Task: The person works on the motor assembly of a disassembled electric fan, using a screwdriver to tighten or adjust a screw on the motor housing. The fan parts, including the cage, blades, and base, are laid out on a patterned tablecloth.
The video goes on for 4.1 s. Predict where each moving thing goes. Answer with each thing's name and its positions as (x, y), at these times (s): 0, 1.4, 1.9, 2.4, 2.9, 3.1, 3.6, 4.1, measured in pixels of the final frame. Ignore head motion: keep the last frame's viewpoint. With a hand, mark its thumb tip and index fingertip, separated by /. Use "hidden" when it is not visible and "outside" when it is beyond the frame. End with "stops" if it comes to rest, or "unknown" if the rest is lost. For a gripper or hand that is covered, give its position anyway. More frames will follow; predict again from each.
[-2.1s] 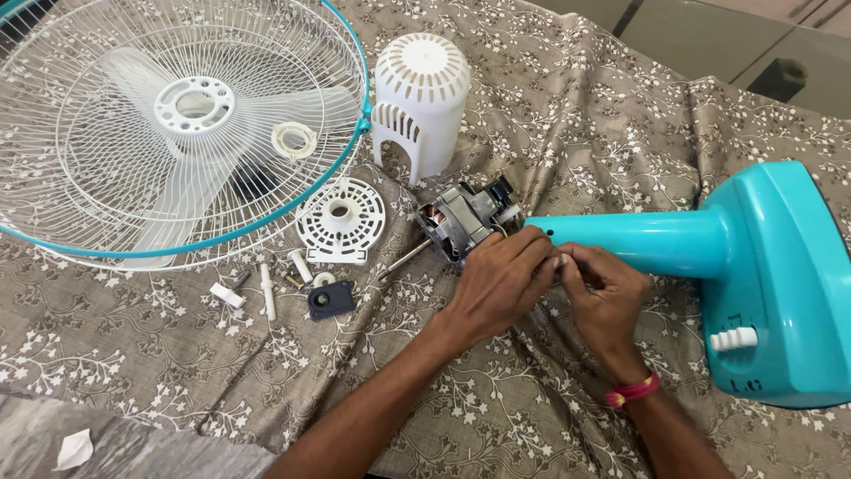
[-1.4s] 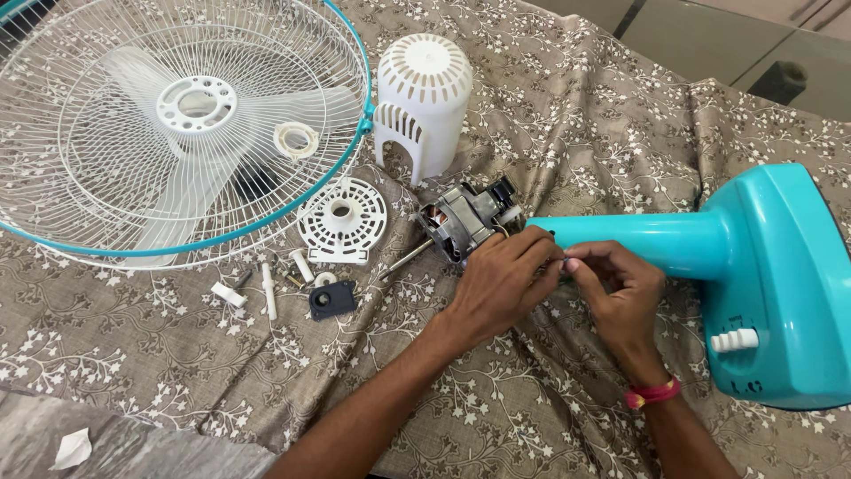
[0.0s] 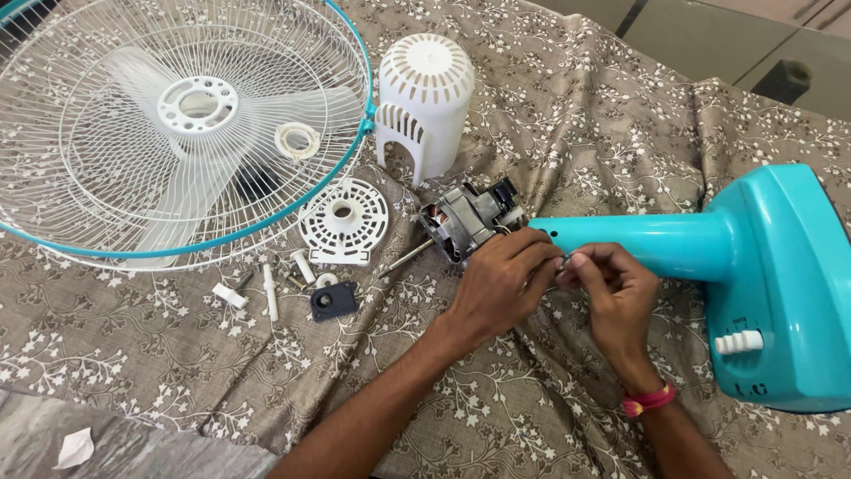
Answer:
right hand: (579, 256)/(573, 257) (581, 258)/(582, 250) (571, 265)/(579, 258) (581, 260)/(583, 262) (573, 261)/(582, 254) (575, 256)/(576, 252) (566, 269)/(571, 264) (571, 260)/(574, 252)

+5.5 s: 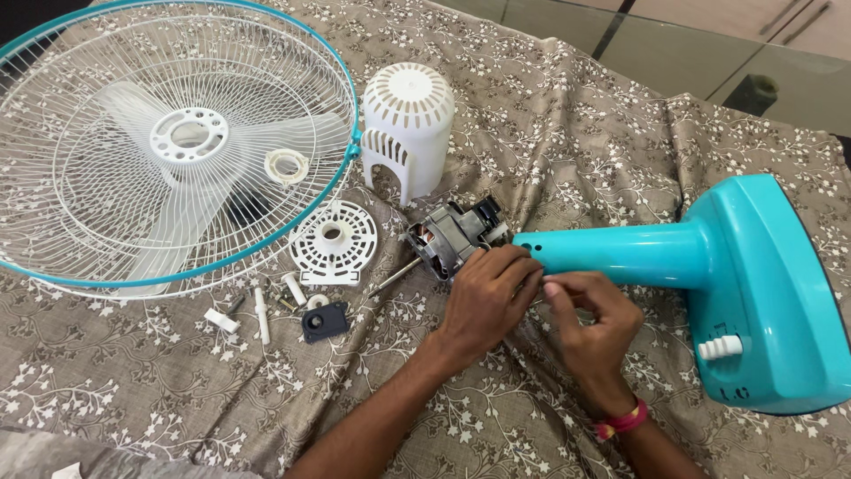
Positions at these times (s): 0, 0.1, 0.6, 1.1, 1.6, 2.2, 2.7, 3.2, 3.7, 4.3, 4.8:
left hand: (540, 279)/(533, 265) (540, 281)/(536, 267) (540, 276)/(535, 265) (527, 294)/(537, 273) (535, 292)/(538, 275) (534, 288)/(538, 279) (536, 286)/(536, 277) stops

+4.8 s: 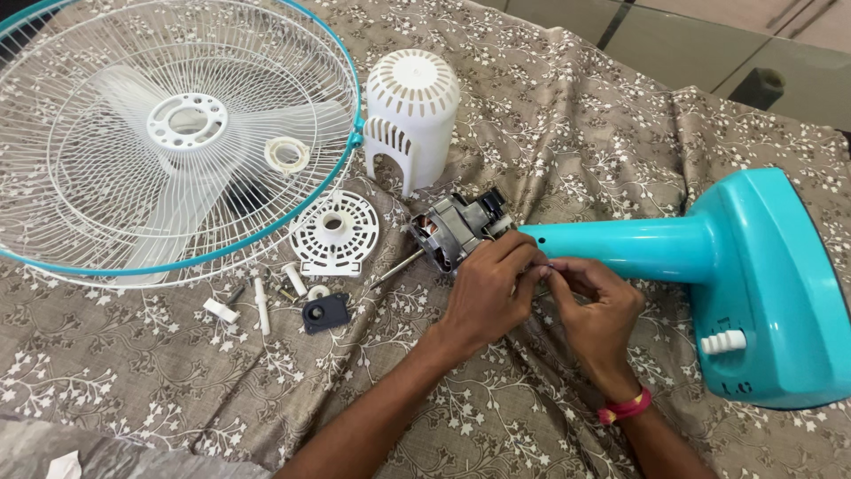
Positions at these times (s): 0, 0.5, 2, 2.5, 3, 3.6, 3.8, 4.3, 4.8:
thin motor wires: (548, 267) (545, 273) (526, 255) stops
left hand: (540, 271)/(537, 264) (524, 281)/(531, 266) (507, 280)/(512, 268) (509, 290)/(512, 272) (507, 292)/(511, 272) (509, 299)/(507, 279) stops
right hand: (551, 271)/(554, 259) (550, 289)/(549, 277) (567, 284)/(559, 272) (565, 283)/(548, 272) (560, 279)/(546, 270) (547, 278)/(539, 273) (547, 277)/(536, 269) stops

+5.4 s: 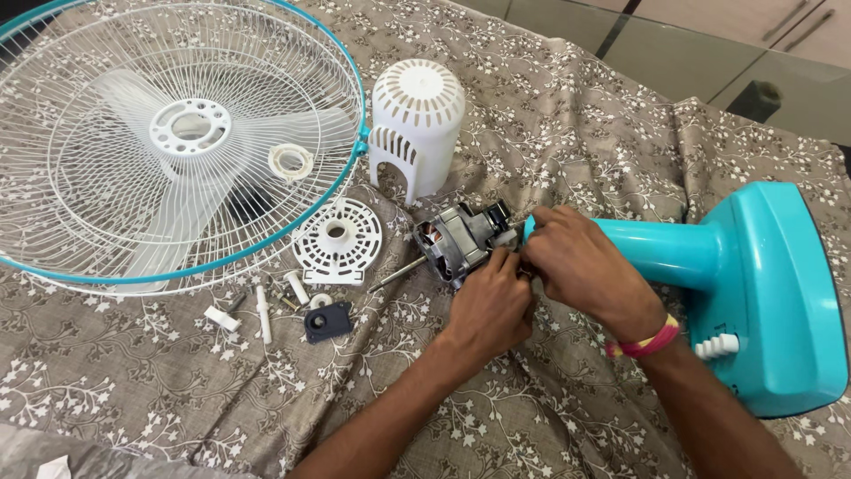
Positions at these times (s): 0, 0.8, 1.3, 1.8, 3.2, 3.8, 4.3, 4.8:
left hand: (514, 313)/(510, 294) (510, 298)/(521, 285) (513, 289)/(530, 273) (518, 313)/(530, 289) (515, 312)/(524, 278) (510, 304)/(521, 288) (516, 281)/(523, 261) (526, 273)/(532, 255)
right hand: (548, 266)/(546, 265) (556, 284)/(518, 248) (573, 215)/(555, 167) (480, 246)/(462, 191) (520, 218)/(510, 222) (557, 228)/(535, 255) (542, 273)/(556, 281) (549, 286)/(546, 279)

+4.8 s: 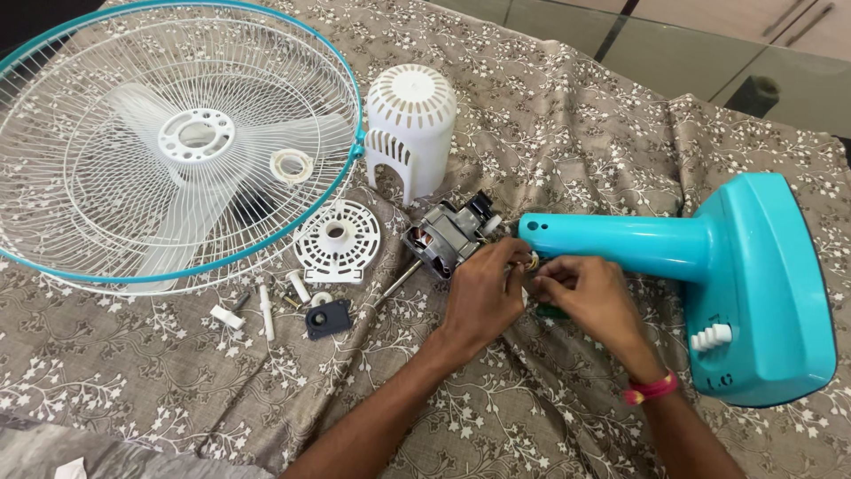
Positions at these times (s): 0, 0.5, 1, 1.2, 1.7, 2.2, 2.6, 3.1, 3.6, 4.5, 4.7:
right hand: (542, 281)/(540, 274) (556, 262)/(547, 261) (548, 276)/(557, 258) (544, 272)/(553, 261) (548, 268)/(550, 255) (543, 268)/(546, 259) (546, 267)/(545, 257) (543, 266)/(543, 258) (543, 268)/(544, 259) (539, 266)/(537, 257) (538, 266)/(537, 256)

